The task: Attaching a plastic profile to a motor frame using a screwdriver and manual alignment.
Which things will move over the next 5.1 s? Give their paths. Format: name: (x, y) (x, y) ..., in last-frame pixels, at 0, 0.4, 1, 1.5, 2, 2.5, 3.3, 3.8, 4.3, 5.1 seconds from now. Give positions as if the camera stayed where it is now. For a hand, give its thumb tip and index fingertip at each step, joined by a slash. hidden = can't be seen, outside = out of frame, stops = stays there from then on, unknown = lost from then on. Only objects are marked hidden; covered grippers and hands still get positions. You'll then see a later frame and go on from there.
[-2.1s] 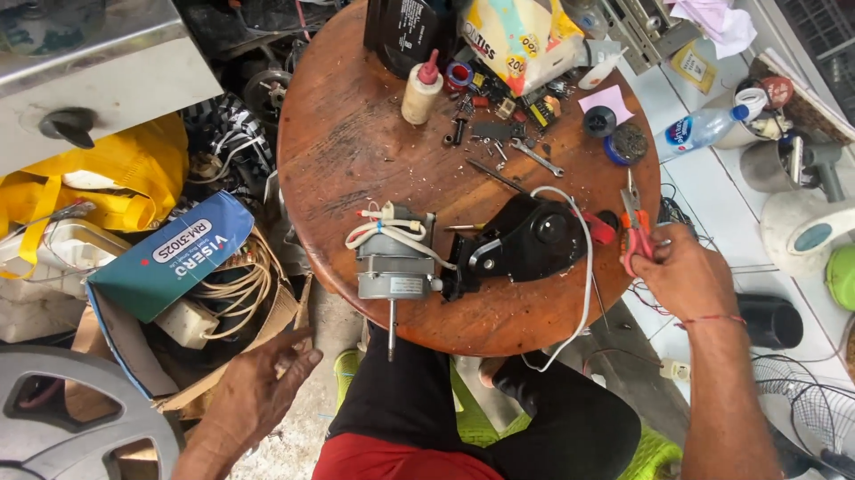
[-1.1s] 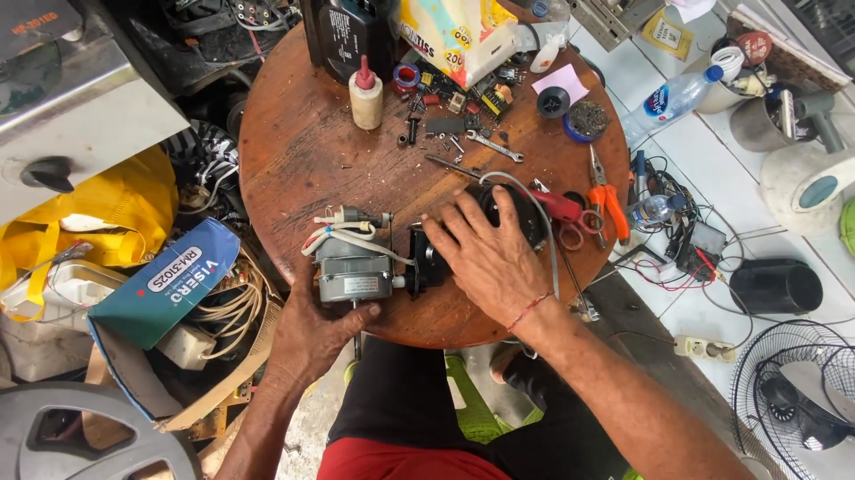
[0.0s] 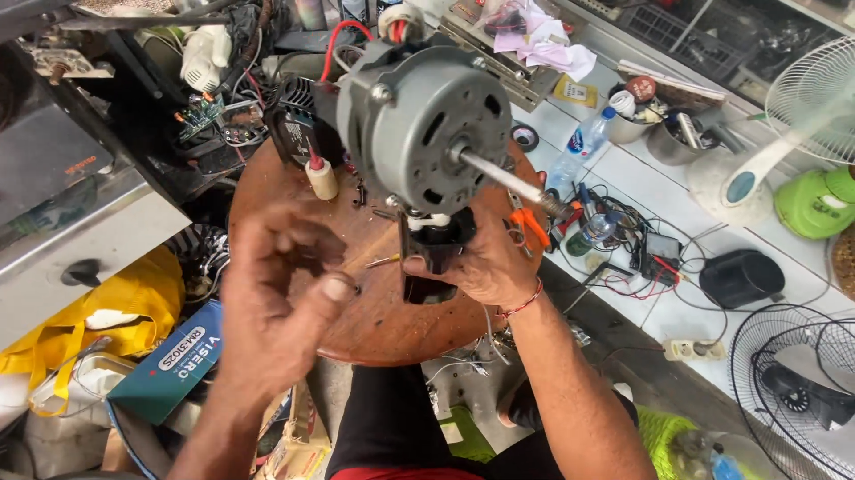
grey fan motor with black neck bracket: (427, 167) (454, 226) (439, 277) (400, 343) (400, 348) (397, 361) (401, 360) (381, 351) (376, 352) (384, 338)
left hand: (342, 275)/(317, 211) (488, 377)/(446, 288) (455, 360)/(436, 296) (426, 417)/(431, 377) (418, 398)/(423, 384) (411, 396)/(414, 399) (412, 393)/(420, 365) (395, 387)/(407, 380) (344, 319)/(377, 295) (347, 300)/(377, 292)
right hand: (412, 266)/(419, 175) (449, 310)/(445, 271) (446, 314)/(446, 270) (392, 431)/(399, 368) (380, 425)/(395, 379) (383, 433)/(394, 376) (400, 349)/(409, 325) (362, 333)/(398, 337) (365, 339)/(372, 341) (397, 115)/(406, 117)

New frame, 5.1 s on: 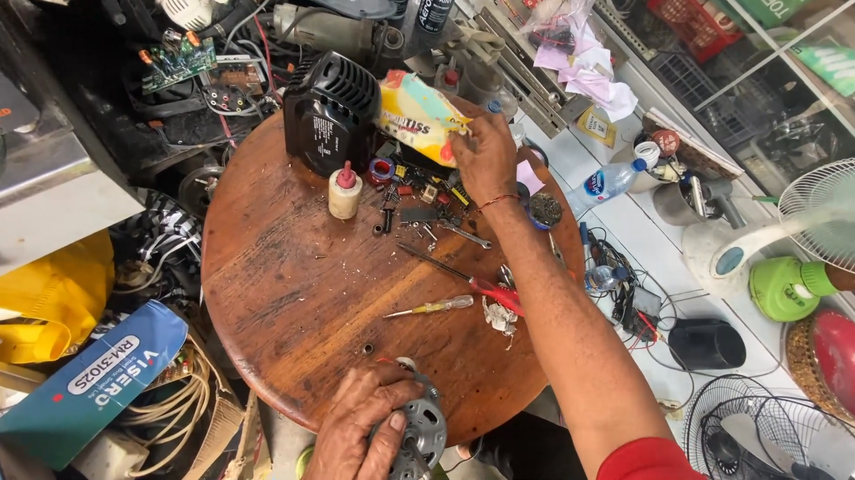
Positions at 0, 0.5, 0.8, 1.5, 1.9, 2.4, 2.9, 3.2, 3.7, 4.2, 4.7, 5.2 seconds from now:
grey fan motor with black neck bracket: (412, 433) (422, 443) (430, 447) (425, 443) (428, 430) (432, 430) (430, 479) outside outside outside outside outside
colourful Montiss tissue pack: (422, 117) (506, 279) (501, 278) (303, 250) stops
round black plastic mounting plate: (417, 157) (417, 157) (417, 157) (417, 157) (433, 142) (441, 140) (500, 297) outside (438, 466) (443, 477) (445, 479) (433, 472)
left hand: (398, 415)/(425, 390) (408, 419)/(429, 391) (415, 420)/(434, 391) (411, 424)/(434, 393) (417, 419)/(434, 389) (419, 419)/(435, 388) (420, 437)/(439, 400) (419, 438)/(439, 403) (384, 440)/(434, 407) outside/(435, 412) outside/(441, 413) (423, 459)/(435, 418)
right hand: (450, 133)/(458, 137) (571, 298)/(576, 292) (559, 312)/(569, 312) (350, 255)/(368, 245) (460, 145)/(473, 150) (471, 145)/(473, 149) (554, 295)/(546, 275) (572, 468)/(554, 429) (503, 473)/(500, 428) (484, 459)/(475, 420) (483, 463)/(475, 424) (468, 454)/(458, 420)

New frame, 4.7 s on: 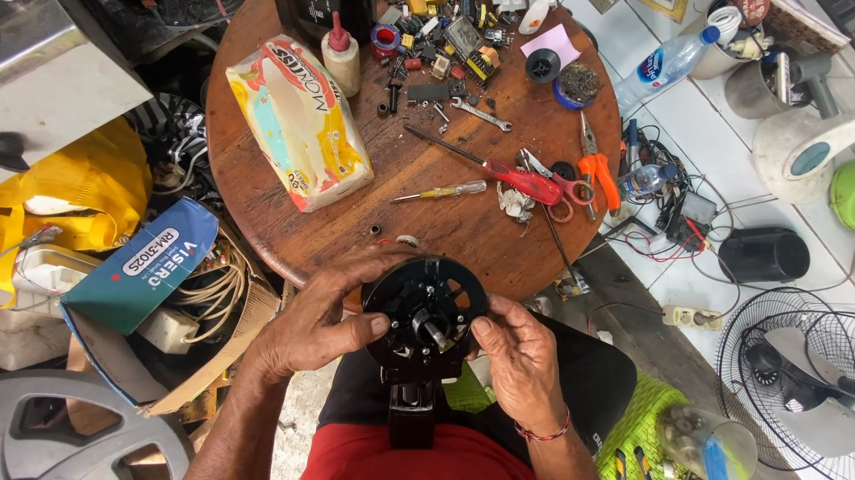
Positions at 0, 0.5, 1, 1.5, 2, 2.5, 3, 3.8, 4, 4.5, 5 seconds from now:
round black plastic mounting plate: (425, 320) (414, 314) stops
small yellow and clear screwdriver: (441, 192) (441, 192) (441, 192) (441, 192) (455, 181) (533, 296) (496, 313) (461, 317) (460, 311) (463, 309) (466, 307)
left hand: (389, 321)/(427, 266) (402, 300)/(422, 272) (400, 293)/(420, 268) (399, 293)/(417, 263) (402, 296)/(415, 281) (402, 295)/(425, 274) (402, 294)/(423, 275) (399, 294)/(422, 272) (399, 296)/(423, 267) (395, 300)/(422, 263) (398, 295)/(421, 255)
right hand: (480, 327)/(476, 295) (466, 318)/(460, 291) (496, 304)/(484, 277) (568, 216)/(571, 206) (481, 205)/(480, 191) (559, 310)/(586, 290) (517, 332)/(536, 314) (503, 390)/(469, 359) (512, 375)/(470, 343) (493, 352)/(472, 327) (480, 353)/(480, 328)

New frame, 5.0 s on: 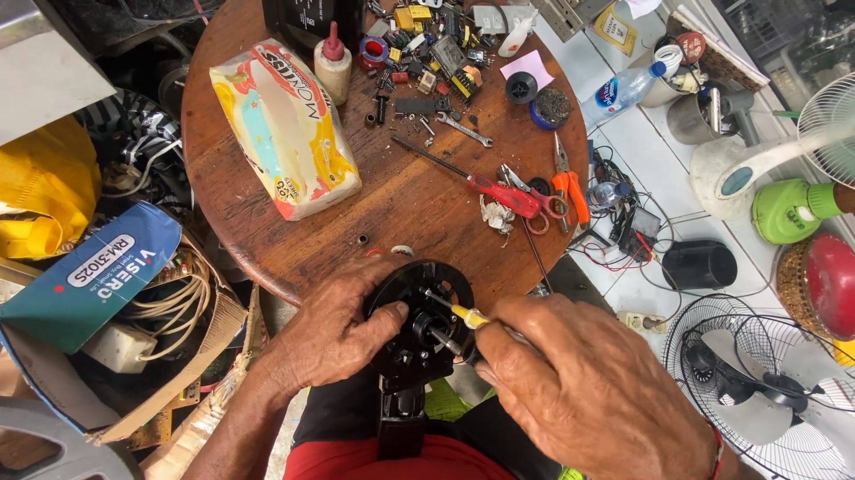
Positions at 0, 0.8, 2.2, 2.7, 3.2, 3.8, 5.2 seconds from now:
grey fan motor with black neck bracket: (403, 360) (402, 359) (402, 353) (403, 354) (399, 350) (392, 347) (383, 353)
round black plastic mounting plate: (419, 321) (420, 319) (421, 318) (422, 321) (420, 317) (414, 318) (400, 318)
small yellow and clear screwdriver: (473, 317) (471, 313) (467, 310) (469, 305) (462, 302) (446, 299) (400, 299)
left hand: (399, 307)/(418, 267) (400, 302)/(420, 269) (403, 306)/(418, 262) (405, 306)/(426, 270) (409, 288)/(422, 286) (402, 282)/(412, 286) (383, 280)/(401, 264)
right hand: (486, 362)/(488, 338) (517, 356)/(479, 323) (503, 354)/(489, 318) (519, 341)/(489, 308) (519, 346)/(474, 308) (497, 326)/(480, 297) (477, 352)/(425, 324)

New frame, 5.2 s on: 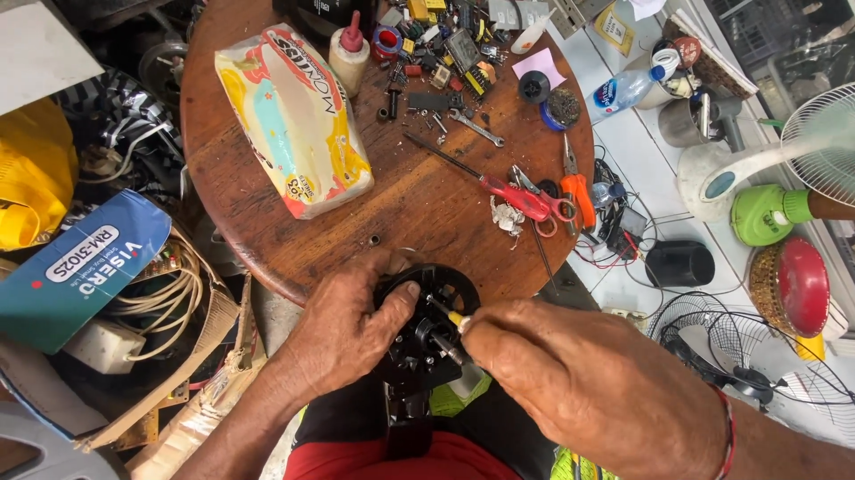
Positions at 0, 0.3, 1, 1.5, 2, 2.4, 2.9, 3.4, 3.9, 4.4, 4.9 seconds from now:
left hand: (409, 288)/(423, 270) (404, 288)/(415, 270) (407, 284)/(418, 272) (405, 281)/(425, 274) (403, 278)/(423, 274) (401, 277)/(423, 271) (399, 283)/(422, 275) (398, 286)/(421, 277) (401, 287)/(426, 269) (423, 420)/(384, 296) (427, 403)/(396, 292)
right hand: (514, 367)/(464, 338) (495, 357)/(462, 333) (505, 385)/(476, 358) (510, 377)/(482, 357) (515, 369)/(480, 349) (516, 374)/(478, 346) (515, 370)/(477, 346) (516, 345)/(494, 341) (496, 386)/(485, 368) (537, 384)/(489, 347) (539, 382)/(485, 349)

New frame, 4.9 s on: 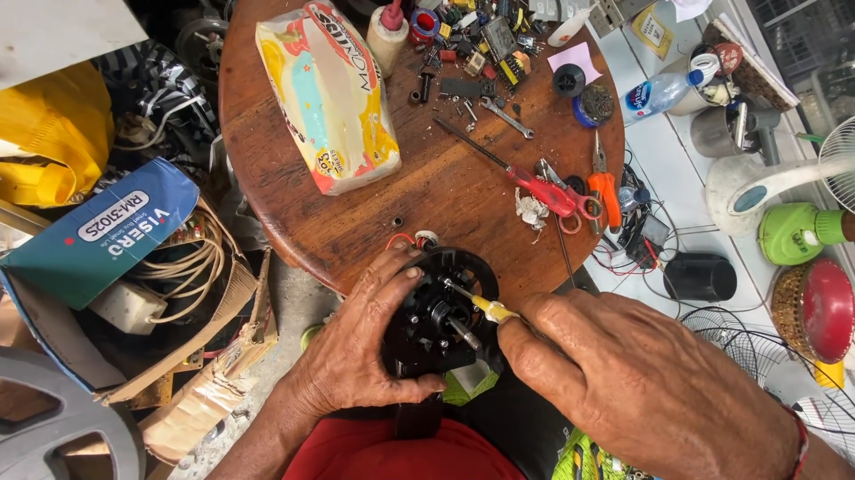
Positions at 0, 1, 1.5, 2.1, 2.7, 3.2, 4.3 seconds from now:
grey fan motor with black neck bracket: (421, 331) (439, 304) (442, 303) (444, 303) (444, 308) (444, 306) (442, 298)
round black plastic mounting plate: (438, 312) (465, 311) stops
small yellow and clear screwdriver: (493, 309) (520, 293) (527, 295) (515, 283) (526, 289) (522, 293) (518, 299)
left hand: (442, 386)/(420, 273) (474, 383)/(457, 280) (477, 376)/(460, 276) (480, 377)/(465, 278) (473, 384)/(459, 283) (472, 383)/(451, 288) (474, 376)/(447, 280)
right hand: (559, 373)/(507, 336) (574, 319)/(534, 288) (549, 319)/(542, 294) (544, 309)/(523, 277) (555, 311)/(535, 293) (558, 328)/(538, 308) (532, 314)/(528, 314)

